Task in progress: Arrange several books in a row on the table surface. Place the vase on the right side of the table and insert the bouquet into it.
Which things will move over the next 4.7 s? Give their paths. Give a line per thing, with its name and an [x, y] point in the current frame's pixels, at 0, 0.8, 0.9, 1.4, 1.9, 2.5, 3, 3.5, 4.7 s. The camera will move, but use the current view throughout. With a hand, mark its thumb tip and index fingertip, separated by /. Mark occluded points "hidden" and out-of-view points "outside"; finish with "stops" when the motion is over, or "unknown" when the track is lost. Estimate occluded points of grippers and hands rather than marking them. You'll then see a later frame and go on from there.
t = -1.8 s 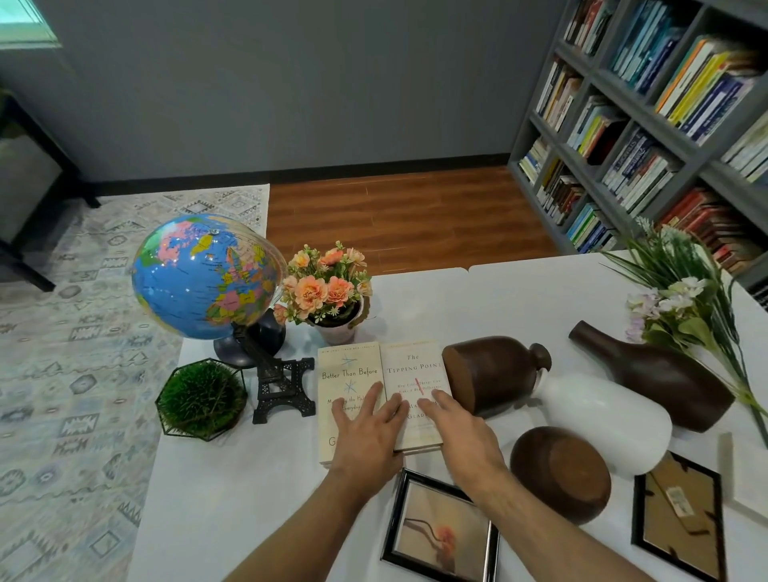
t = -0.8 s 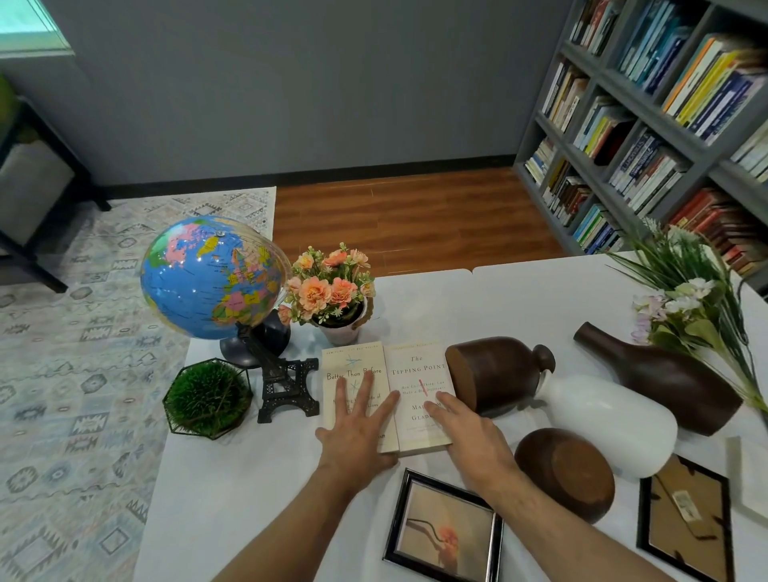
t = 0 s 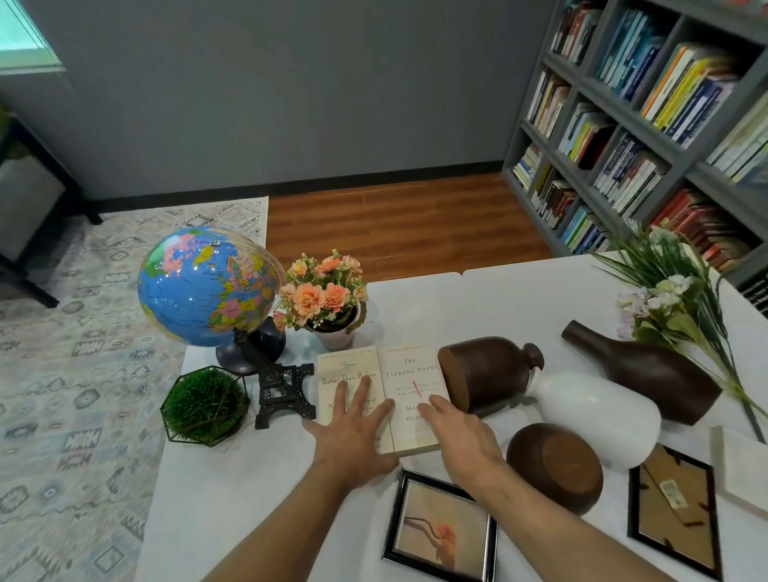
tall long-necked brown vase: [654, 376] [654, 376] [607, 383] [595, 394] [574, 316] [550, 292] [554, 292] [559, 290] [574, 275]
short-necked brown bottle vase: [488, 373] [506, 368] [506, 374] [475, 370] [473, 372] [476, 380] [476, 378] [501, 317] [523, 283]
left hand: [397, 456]/[389, 397] [508, 358]/[502, 332] [526, 351]/[516, 326] [533, 360]/[509, 337] [530, 358]/[509, 339] [533, 365]/[510, 355] [537, 347]/[514, 337] [530, 289]/[516, 271] [583, 270]/[597, 262]
right hand: [448, 432]/[423, 399] [600, 336]/[592, 325] [613, 335]/[613, 327] [592, 350]/[598, 339] [589, 264]/[592, 250] [577, 261]/[587, 245] [576, 266]/[587, 249] [571, 279]/[579, 259] [648, 274]/[650, 269]

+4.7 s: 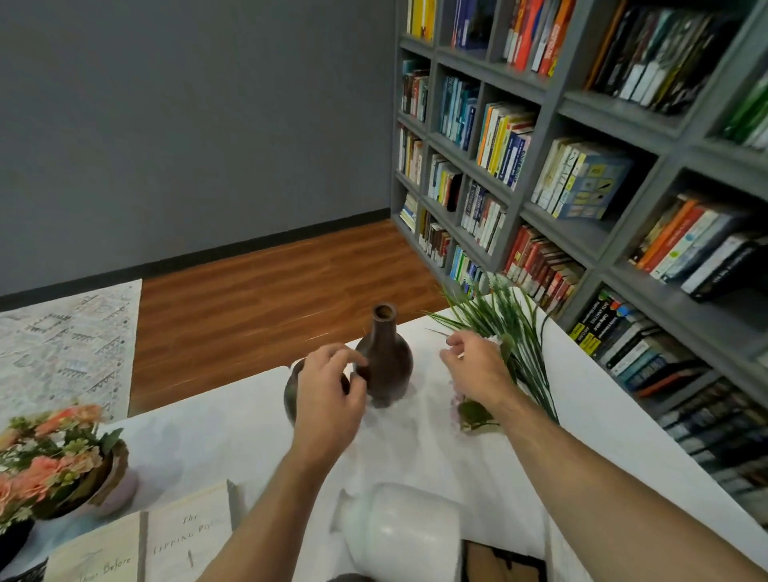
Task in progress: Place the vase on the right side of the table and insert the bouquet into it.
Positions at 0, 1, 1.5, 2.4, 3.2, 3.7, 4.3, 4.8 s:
short-necked brown bottle vase: [310, 390] [331, 402] stops
green grass bunch with white spikes: [510, 330] [531, 311] [497, 108] [376, 101] [373, 183] [380, 170] stops
pink flower bouquet: [475, 408] [484, 388] [497, 352] [478, 380] [478, 380] [483, 382] [527, 208] [425, 169]
left hand: [352, 374]/[364, 363] [514, 428]/[522, 417] [521, 366]/[534, 349] [389, 288]/[392, 277] [374, 298]/[374, 301] [396, 317]/[389, 299] [379, 343]/[385, 299] [381, 350]/[380, 305]
right hand: [442, 351]/[448, 342] [533, 359]/[546, 355] [482, 211]/[504, 213] [374, 214]/[378, 207] [414, 303]/[412, 289] [520, 452]/[526, 424] [481, 315]/[489, 308] [383, 262]/[389, 259]

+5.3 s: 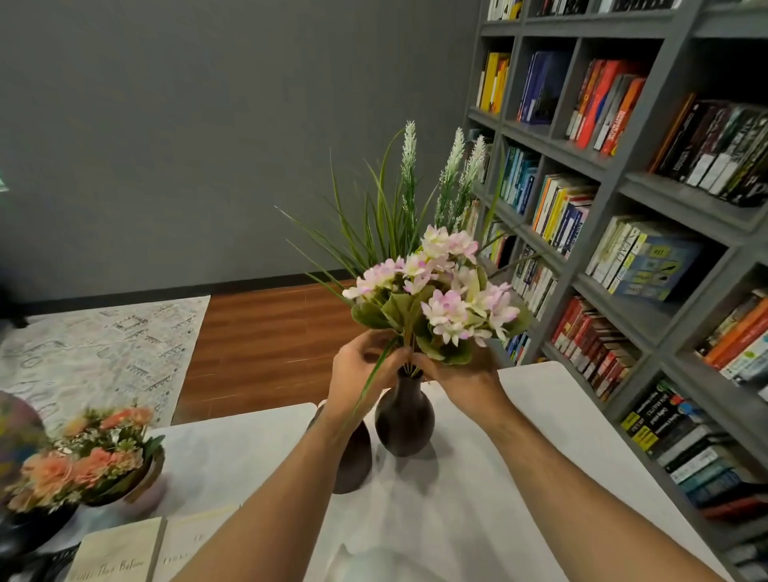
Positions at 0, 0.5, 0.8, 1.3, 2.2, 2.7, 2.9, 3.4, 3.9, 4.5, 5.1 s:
white ceramic vase: [382, 568] [382, 568] [382, 568] [382, 568] [382, 568] outside [444, 564] [468, 453] [462, 439] stops
pink flower bouquet: [432, 300] [422, 315] [421, 326] [418, 323] [412, 318] stops
left hand: [411, 347]/[403, 335] [399, 360]/[395, 355] [401, 377]/[395, 365] [407, 392]/[408, 374] [362, 440]/[356, 415] [364, 456]/[337, 399] [365, 455]/[315, 402] [368, 471]/[336, 431] [375, 475]/[340, 433] [343, 505]/[307, 463] outside
right hand: [412, 353]/[427, 334] [416, 363]/[429, 333] [411, 377]/[426, 339] [406, 432]/[406, 385] [391, 542]/[406, 508] outside/[389, 543] outside/[428, 501] [447, 495]/[482, 426] [445, 475]/[479, 409] [472, 513]/[508, 472] outside

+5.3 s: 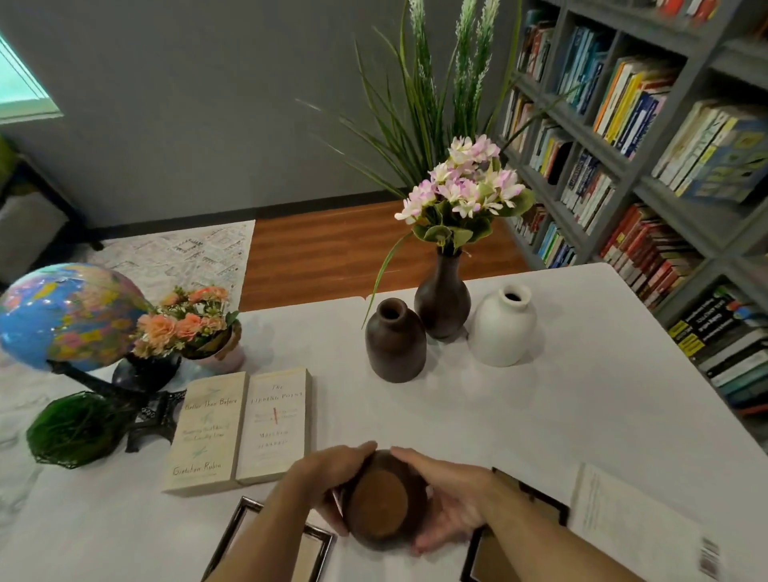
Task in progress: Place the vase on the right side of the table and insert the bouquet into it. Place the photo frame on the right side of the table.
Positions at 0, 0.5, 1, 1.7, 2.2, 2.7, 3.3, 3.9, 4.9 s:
round brown vase: [384, 499] [459, 398] [467, 374] [457, 361] stops
white Outliers book: [642, 528] [642, 528] [642, 528] [642, 528] [642, 528] outside outside outside [241, 518]
left hand: [376, 440]/[373, 478] [461, 431]/[438, 380] [480, 413]/[446, 354] [457, 394]/[430, 368] [535, 455]/[542, 447] [604, 515]/[606, 480] [628, 525]/[615, 477] [618, 454]/[627, 444] [296, 462]/[321, 436]
right hand: [380, 457]/[388, 497] [466, 443]/[464, 363] [463, 413]/[478, 350] [476, 393]/[488, 363] [573, 488]/[589, 429] outside/[655, 502] [668, 570]/[713, 535] [723, 548]/[710, 533] [364, 428]/[372, 405]

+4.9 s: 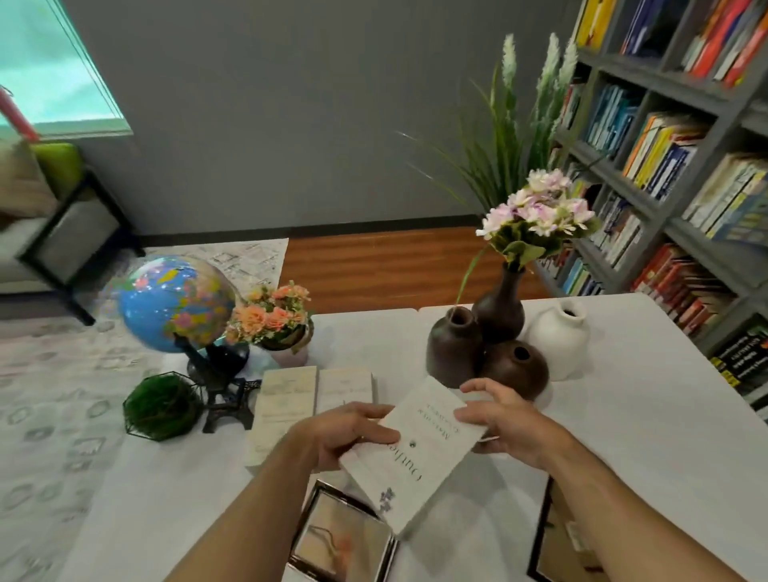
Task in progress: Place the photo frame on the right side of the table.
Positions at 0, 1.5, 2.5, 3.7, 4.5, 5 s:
white Outliers book: [414, 452] [350, 410] stops
black photo frame with orange flower picture: [340, 539] [340, 539] [340, 539] [497, 486] [661, 399] [636, 393]
black photo frame with dark bouquet picture: [566, 540] [566, 540] [566, 540] [566, 540] [586, 536] [576, 530]
left hand: [399, 439]/[414, 421] [307, 435]/[278, 397] [305, 432]/[277, 393] [450, 503]/[450, 485] [574, 471]/[579, 457] [557, 475]/[566, 469]
right hand: [455, 415]/[457, 398] [368, 418]/[372, 406] [365, 418]/[371, 415] [524, 439]/[519, 447] [677, 403]/[664, 391] [648, 395]/[637, 383]

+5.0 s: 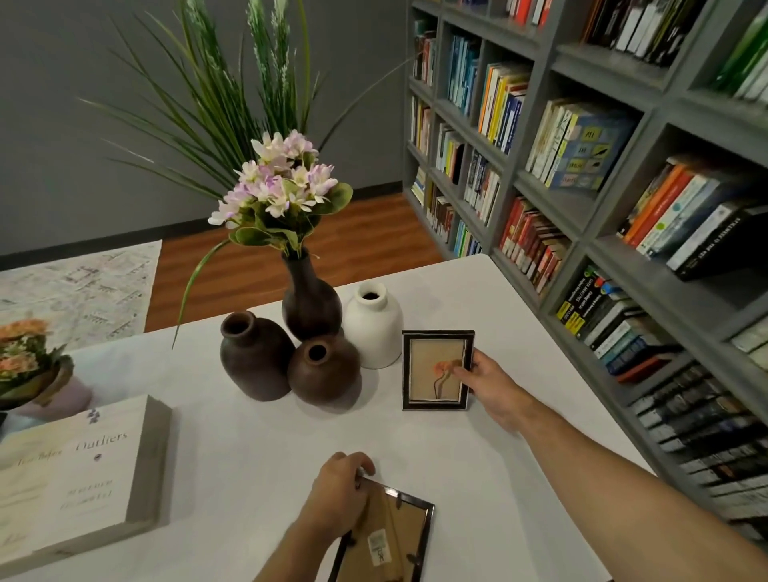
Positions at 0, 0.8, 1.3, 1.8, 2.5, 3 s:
black photo frame with dark bouquet picture: [383, 534] [386, 558] [442, 482] [539, 387] stops
left hand: [361, 479]/[374, 469] [371, 483]/[375, 480] [407, 424]/[409, 426] [406, 418]/[397, 392] [403, 394]/[406, 392] [392, 412]/[390, 402]
right hand: [453, 369]/[444, 357] [464, 548]/[400, 505] [470, 492]/[458, 469] [556, 393]/[549, 389] [555, 398]/[548, 393] [545, 429]/[569, 401]

